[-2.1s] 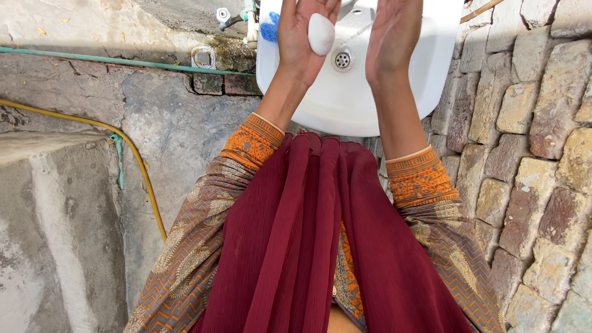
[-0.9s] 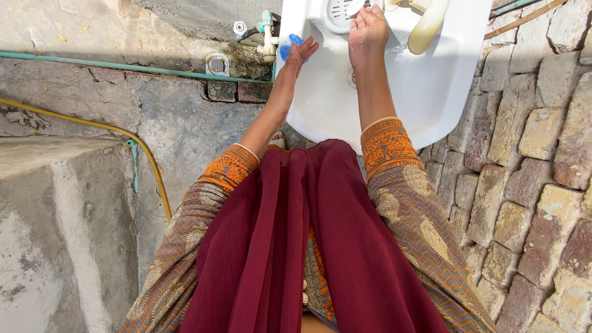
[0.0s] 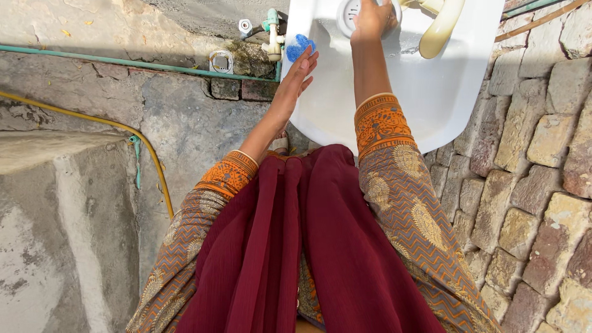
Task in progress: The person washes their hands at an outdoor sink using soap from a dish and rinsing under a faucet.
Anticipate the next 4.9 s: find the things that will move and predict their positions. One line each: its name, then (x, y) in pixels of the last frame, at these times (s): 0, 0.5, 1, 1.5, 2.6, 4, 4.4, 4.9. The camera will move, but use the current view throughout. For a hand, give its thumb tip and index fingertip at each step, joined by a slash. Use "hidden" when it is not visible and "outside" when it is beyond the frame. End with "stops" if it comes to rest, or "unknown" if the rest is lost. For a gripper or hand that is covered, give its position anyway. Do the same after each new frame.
grey plastic soap dish: (361, 16) outside stops
left hand: (304, 63)/(308, 47) (284, 58)/(289, 42) (285, 50)/(291, 36) (288, 44)/(306, 37) (346, 17)/(405, 5) (342, 22)/(355, 28) outside/(398, 5) (381, 19)/(376, 19)
right hand: outside/(375, 4) outside (351, 1)/outside (364, 18)/(364, 11) (345, 91)/(345, 57) (385, 24)/(380, 28) outside/(382, 9) (370, 5)/(364, 7)

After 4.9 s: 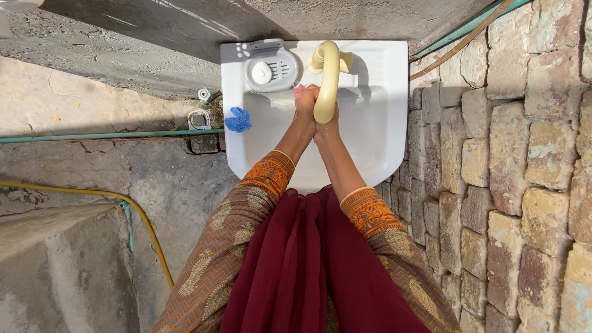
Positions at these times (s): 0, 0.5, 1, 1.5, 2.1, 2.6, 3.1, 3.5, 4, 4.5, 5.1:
white soap bar: (261, 72) (261, 72) (261, 72) (261, 72) (261, 72) (261, 72) (261, 72) (261, 72) (261, 72) (261, 72) (289, 132)
grey plastic soap dish: (272, 70) (272, 70) (272, 70) (272, 70) (272, 70) (272, 70) (272, 70) (272, 70) (272, 70) (272, 75) (299, 133)
left hand: (323, 94)/(319, 93) (297, 87)/(321, 91) (282, 111)/(297, 112) (292, 100)/(306, 103) (271, 113)/(292, 112) (294, 91)/(307, 99) (275, 101)/(304, 102) (289, 115)/(302, 110) (291, 102)/(287, 106) (258, 57)/(252, 49) (290, 106)/(292, 101)
right hand: (308, 92)/(303, 93) (296, 82)/(302, 103) (300, 115)/(290, 112) (286, 95)/(294, 113) (297, 118)/(282, 115) (293, 101)/(285, 104) (288, 93)/(297, 101) (299, 120)/(285, 118) (306, 75)/(310, 102) (312, 87)/(305, 77) (323, 131)/(321, 124)

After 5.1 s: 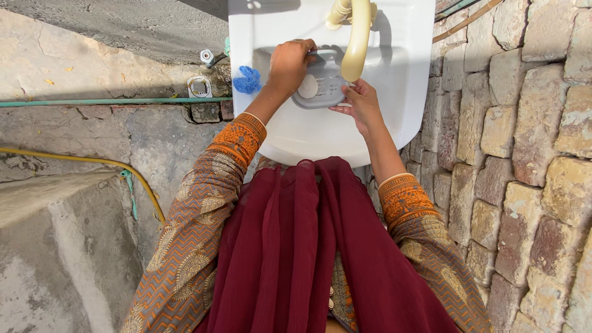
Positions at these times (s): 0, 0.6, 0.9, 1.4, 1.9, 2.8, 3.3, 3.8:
white soap bar: (308, 86) (421, 31) outside outside outside outside hidden hidden
grey plastic soap dish: (320, 85) (441, 37) outside outside outside outside (453, 12) (453, 12)
left hand: (310, 56)/(313, 51) (369, 44)/(358, 66) (358, 53)/(355, 54) (361, 50)/(361, 64) (368, 53)/(365, 68) (362, 52)/(363, 60) (384, 60)/(365, 61) (320, 94)/(318, 92)
right hand: (344, 86)/(341, 79) (472, 33)/(461, 20) outside outside outside outside (417, 37)/(410, 35) (335, 35)/(340, 54)

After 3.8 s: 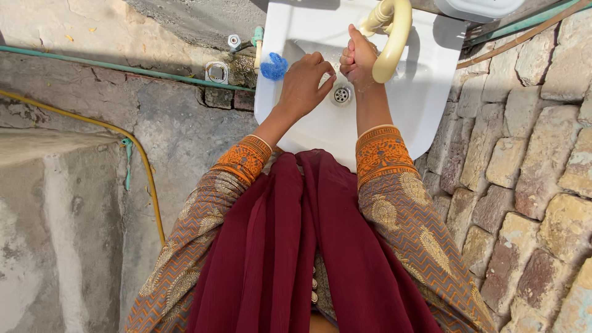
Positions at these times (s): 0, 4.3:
left hand: (332, 78)/(330, 77) (273, 148)/(279, 135)
right hand: (354, 28)/(356, 48) (370, 117)/(361, 119)

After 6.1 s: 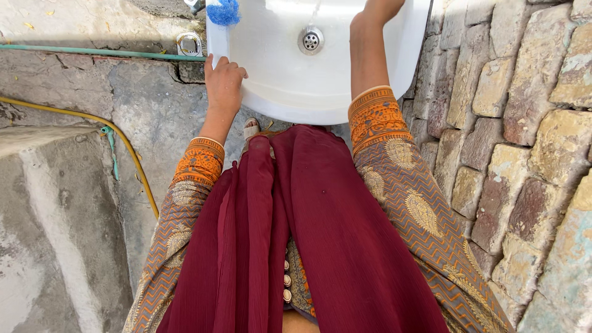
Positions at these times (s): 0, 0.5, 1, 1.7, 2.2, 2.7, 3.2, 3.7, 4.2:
blue mesh scrubber: (223, 11) (223, 11) (223, 11) (266, 10) (175, 27) stops
left hand: (233, 81)/(244, 80) (231, 79)/(240, 80) (227, 80)/(233, 82) (216, 69)/(219, 49) (219, 63)/(218, 37) (209, 60)/(209, 31) (216, 61)/(209, 29) (221, 55)/(214, 18) (229, 52)/(233, 22)

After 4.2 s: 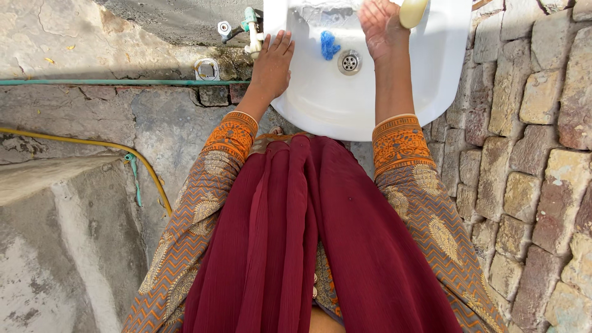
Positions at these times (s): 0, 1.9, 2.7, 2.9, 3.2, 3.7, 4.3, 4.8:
blue mesh scrubber: (328, 45) (328, 45) (328, 45) (328, 45) (328, 45) (328, 45) (336, 27) (421, 14)
left hand: (286, 71)/(292, 42) (304, 98)/(299, 74) unknown

